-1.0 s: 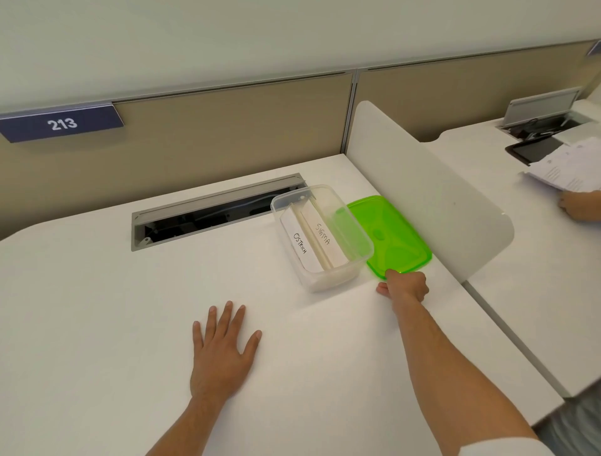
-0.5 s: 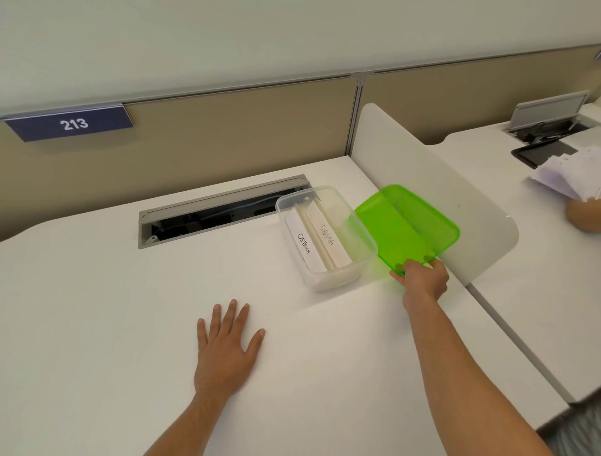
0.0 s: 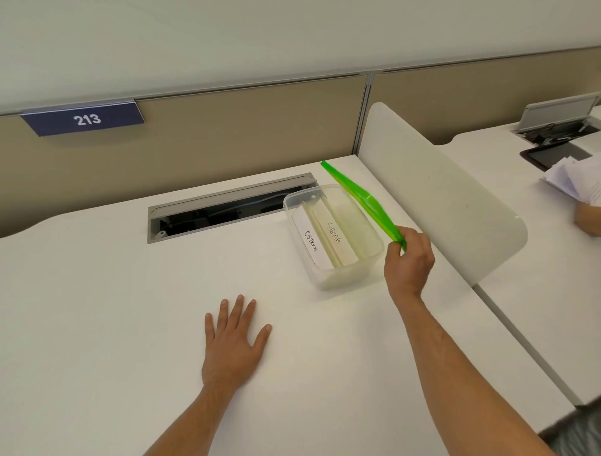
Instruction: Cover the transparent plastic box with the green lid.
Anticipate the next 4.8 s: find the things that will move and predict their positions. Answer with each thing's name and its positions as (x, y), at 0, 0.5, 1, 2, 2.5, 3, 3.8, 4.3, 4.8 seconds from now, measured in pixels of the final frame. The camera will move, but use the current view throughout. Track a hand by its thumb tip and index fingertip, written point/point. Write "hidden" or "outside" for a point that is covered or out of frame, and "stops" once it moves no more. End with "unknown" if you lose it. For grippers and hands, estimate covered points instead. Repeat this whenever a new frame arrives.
green plastic lid: (366, 202) (332, 220) (331, 225) (331, 226) (333, 224) (335, 223) (333, 227) (332, 228) (332, 233)
left hand: (265, 325)/(250, 299) (264, 325)/(250, 298) (265, 325)/(250, 299) (269, 302)/(255, 288) (315, 250)/(296, 230) (318, 250)/(297, 230) (308, 244)/(296, 243) (301, 226)/(296, 233) (282, 189)/(285, 208)
right hand: (401, 246)/(398, 228) (378, 256)/(366, 243) (393, 264)/(370, 253) (369, 235)/(377, 240) (372, 239)/(378, 241) (383, 239)/(383, 241) (380, 243)/(380, 247) (381, 222)/(379, 229) (346, 186)/(345, 191)

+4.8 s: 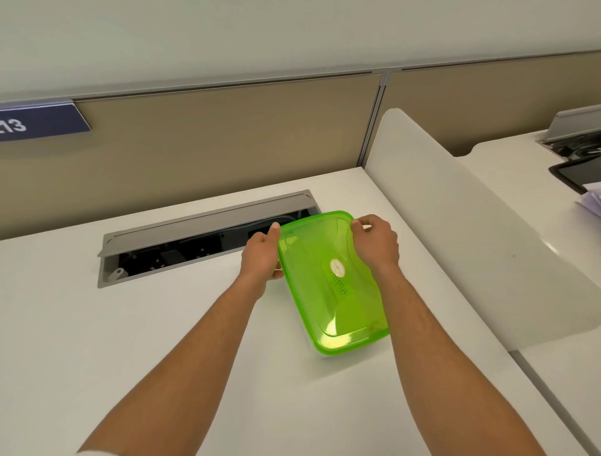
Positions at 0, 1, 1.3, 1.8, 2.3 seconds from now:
left hand: (273, 223)/(277, 244) (277, 224)/(284, 241) (277, 225)/(285, 241) (277, 225)/(283, 242) (268, 238)/(273, 257)
right hand: (355, 220)/(353, 224) (349, 209)/(351, 222) (349, 210)/(349, 222) (348, 210)/(352, 226) (375, 225)/(375, 250)

